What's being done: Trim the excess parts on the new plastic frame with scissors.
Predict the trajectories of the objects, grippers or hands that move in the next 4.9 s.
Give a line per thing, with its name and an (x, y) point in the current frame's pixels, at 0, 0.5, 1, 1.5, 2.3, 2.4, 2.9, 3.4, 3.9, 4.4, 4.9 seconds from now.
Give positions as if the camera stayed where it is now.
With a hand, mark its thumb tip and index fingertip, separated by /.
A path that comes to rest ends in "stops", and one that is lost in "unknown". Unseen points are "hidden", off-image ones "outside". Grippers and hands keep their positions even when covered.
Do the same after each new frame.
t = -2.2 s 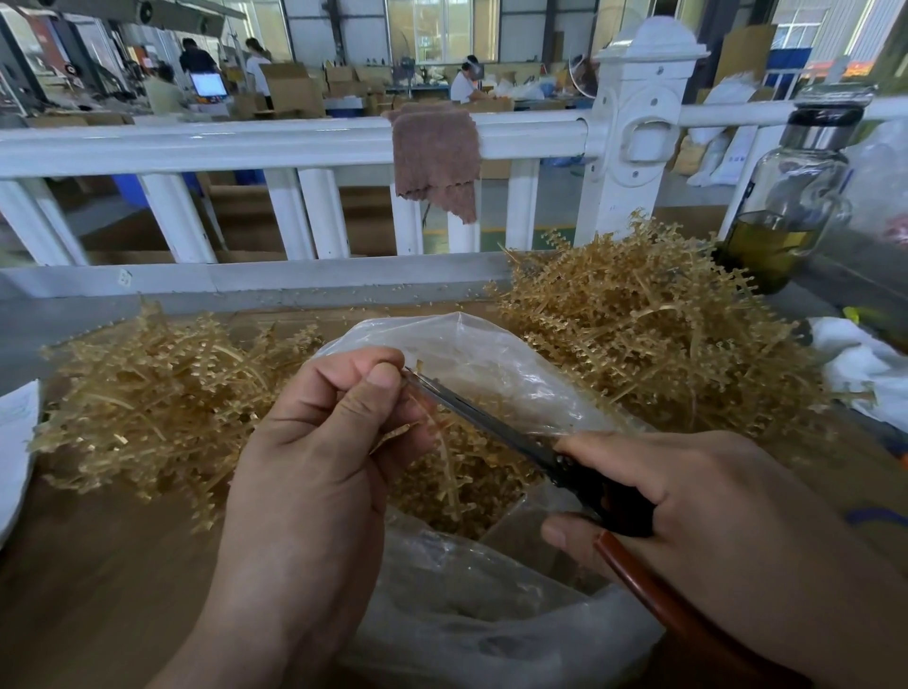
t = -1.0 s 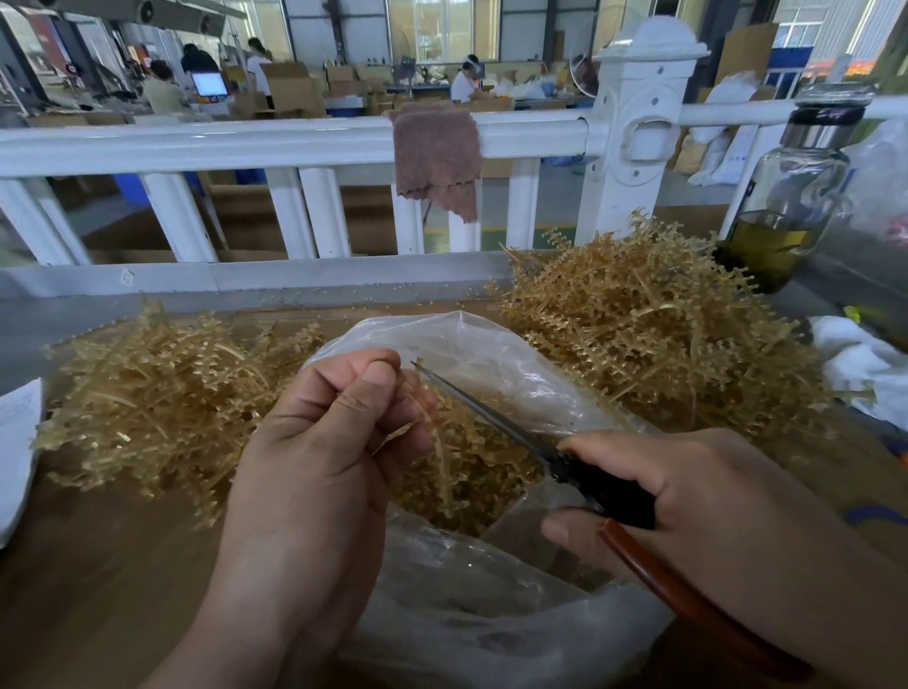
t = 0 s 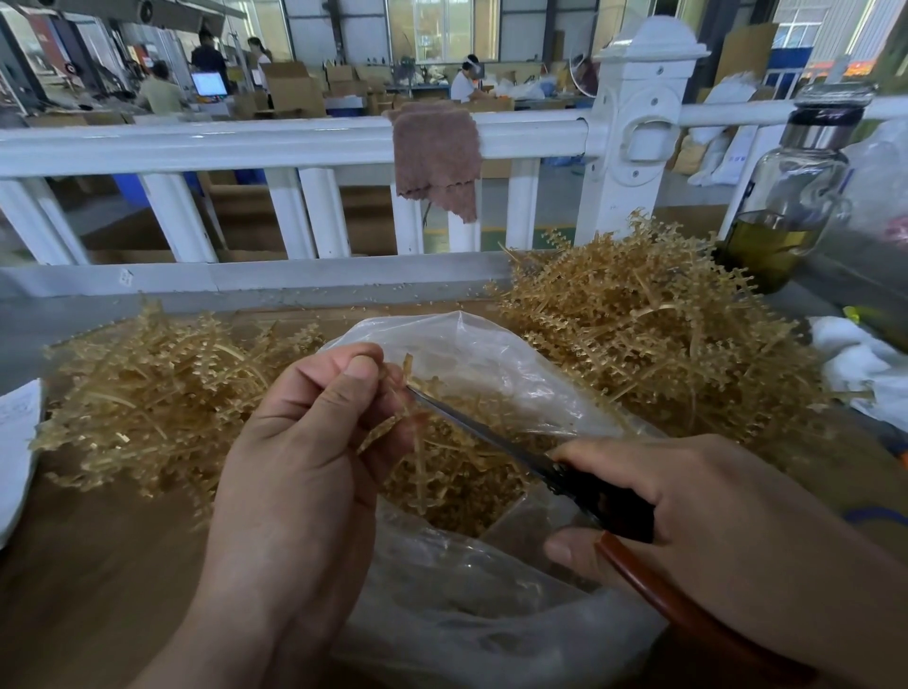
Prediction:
amber branched plastic frame: (411, 415) (421, 417) (437, 404) (441, 387) (436, 390) (432, 388) (413, 395) (415, 394) stops
left hand: (367, 363)/(379, 376) (371, 372)/(384, 374) (422, 397)/(411, 395) (416, 391)/(415, 411) (415, 390)/(417, 406) (401, 384)/(406, 402) (391, 378)/(397, 399) (399, 374)/(397, 397) (400, 381)/(406, 401) stops
right hand: (554, 551)/(551, 485) (555, 554)/(560, 495) (562, 532)/(571, 499) (565, 527)/(575, 500) (543, 520)/(560, 484) (544, 527)/(549, 472) (561, 558)/(556, 483) (555, 548)/(561, 497) (556, 544)/(574, 504) (557, 542)/(573, 506) (525, 545)/(556, 505)

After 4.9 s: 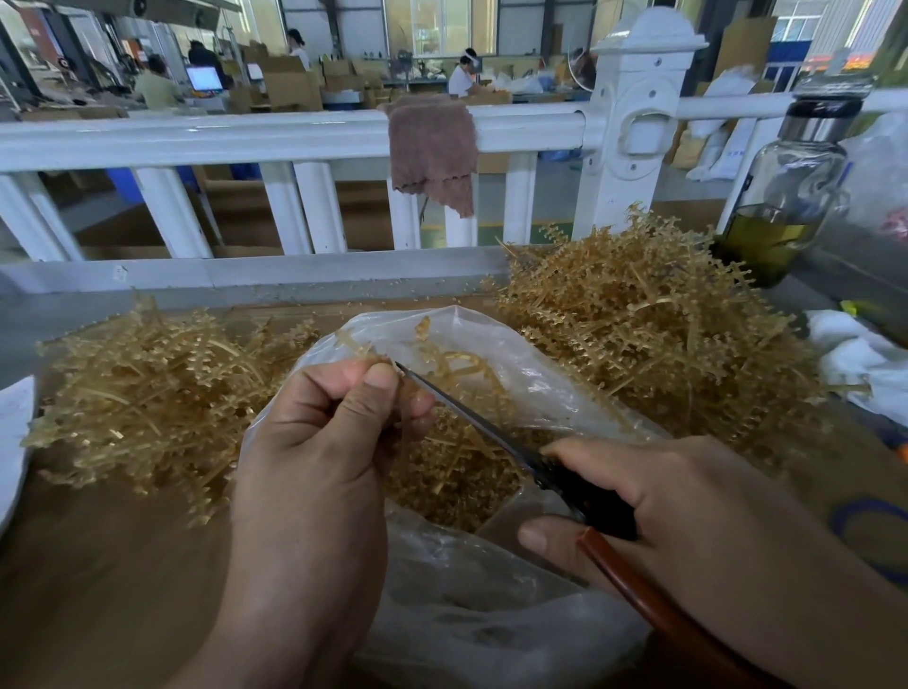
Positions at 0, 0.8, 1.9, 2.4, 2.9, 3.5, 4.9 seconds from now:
scissors with red-brown handles: (567, 486) (571, 488) (592, 431) (622, 429) (633, 419) (586, 450) (565, 479)
amber branched plastic frame: (411, 381) (415, 381) (456, 410) (521, 420) (505, 403) (390, 347) (367, 337)
left hand: (389, 374)/(403, 393) (390, 375)/(402, 393) (449, 407)/(460, 409) (546, 452)/(523, 453) (515, 425)/(521, 450) (383, 370)/(403, 381) (357, 362)/(371, 385)
right hand: (520, 536)/(552, 497) (525, 535)/(555, 500) (515, 497)/(534, 408) (529, 473)/(560, 361) (539, 455)/(558, 360) (533, 507)/(523, 430) (523, 537)/(530, 470)

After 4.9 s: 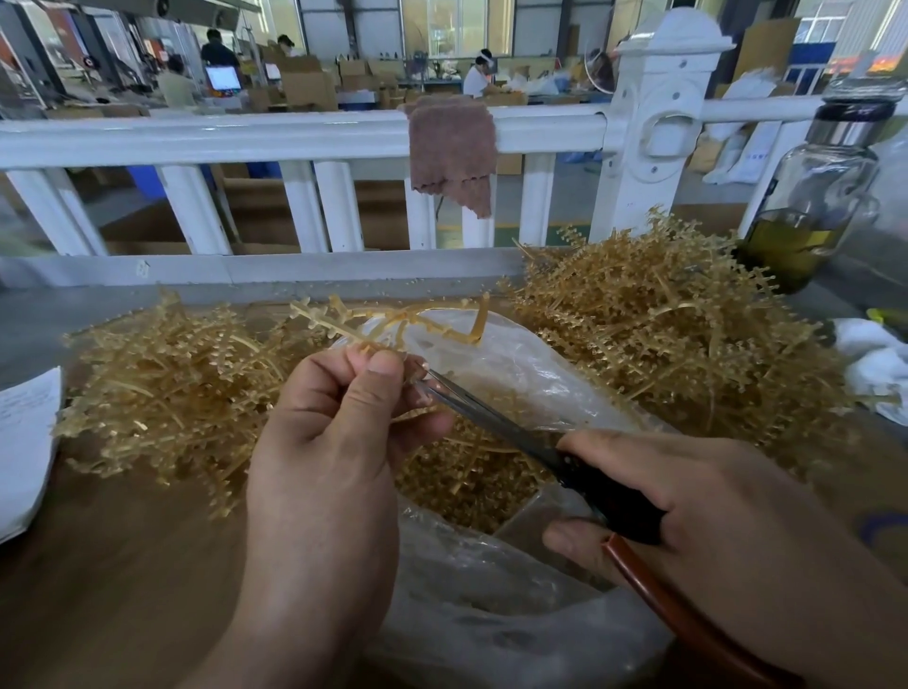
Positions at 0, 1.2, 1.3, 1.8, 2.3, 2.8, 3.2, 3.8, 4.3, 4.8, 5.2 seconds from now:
right hand: (546, 537)/(550, 471) (543, 537)/(558, 494) (546, 540)/(561, 494) (556, 527)/(576, 499) (564, 525)/(587, 505) (561, 530)/(575, 497) (563, 529)/(566, 472) (562, 521)/(575, 492) (573, 516)/(583, 501) (567, 527)/(580, 495) (570, 538)/(568, 474)

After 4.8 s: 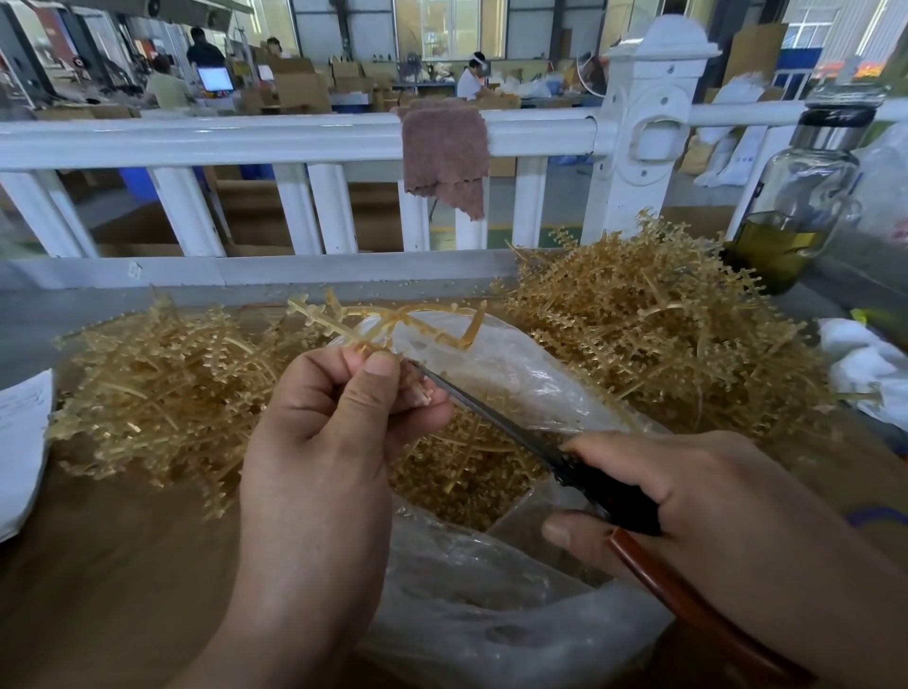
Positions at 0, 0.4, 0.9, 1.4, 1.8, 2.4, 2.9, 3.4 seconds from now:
amber branched plastic frame: (386, 332) (391, 335) (400, 337) (401, 335) (401, 337) (415, 329) stops
left hand: (383, 360)/(401, 381) (382, 361)/(392, 385) (396, 369)/(402, 389) (397, 367)/(407, 387) (403, 374)/(408, 393) (409, 367)/(418, 387) (411, 362)/(413, 393) (417, 367)/(415, 391)
right hand: (556, 529)/(570, 496) (558, 539)/(557, 476) (552, 533)/(552, 465) (555, 518)/(588, 509) (548, 523)/(559, 481) (546, 533)/(558, 474) (558, 546)/(551, 470) (553, 535)/(558, 476)

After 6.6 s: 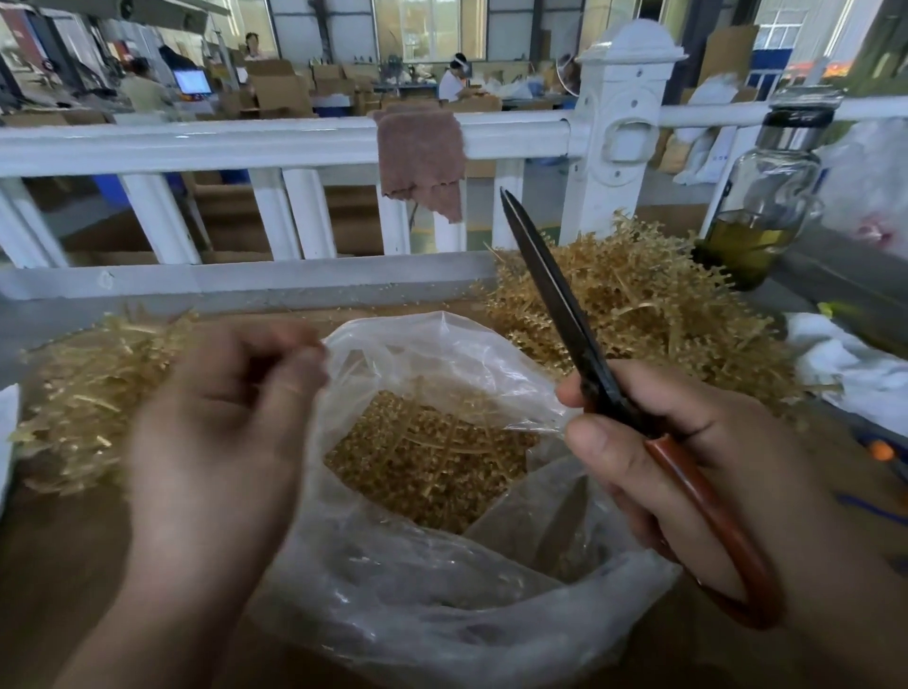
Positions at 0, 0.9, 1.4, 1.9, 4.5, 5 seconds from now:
scissors with red-brown handles: (610, 401) (561, 455) (585, 411) (589, 415) (617, 391) (594, 407)
amber branched plastic frame: hidden (438, 423) (427, 394) (446, 397) (468, 464) (430, 461)
left hand: (314, 354)/(318, 344) (411, 433)/(420, 436) (380, 377)/(399, 400) (418, 407)/(391, 411) (559, 536)/(517, 468) unknown
right hand: (572, 439)/(543, 398) (522, 482)/(508, 447) (565, 432)/(527, 404) (547, 438)/(538, 380) (536, 481)/(552, 365) unknown

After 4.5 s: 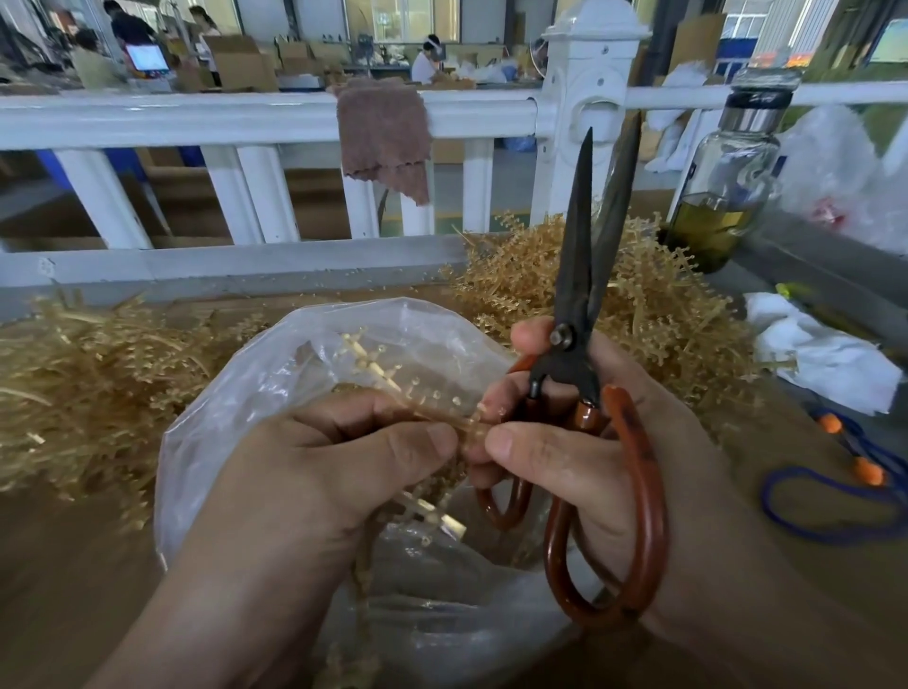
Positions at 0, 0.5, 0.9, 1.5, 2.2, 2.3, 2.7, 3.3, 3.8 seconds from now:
scissors with red-brown handles: (566, 367) (544, 385) (527, 398) (499, 445) (507, 452) stops
amber branched plastic frame: (414, 448) (376, 447) (347, 446) (307, 445) (308, 455) stops

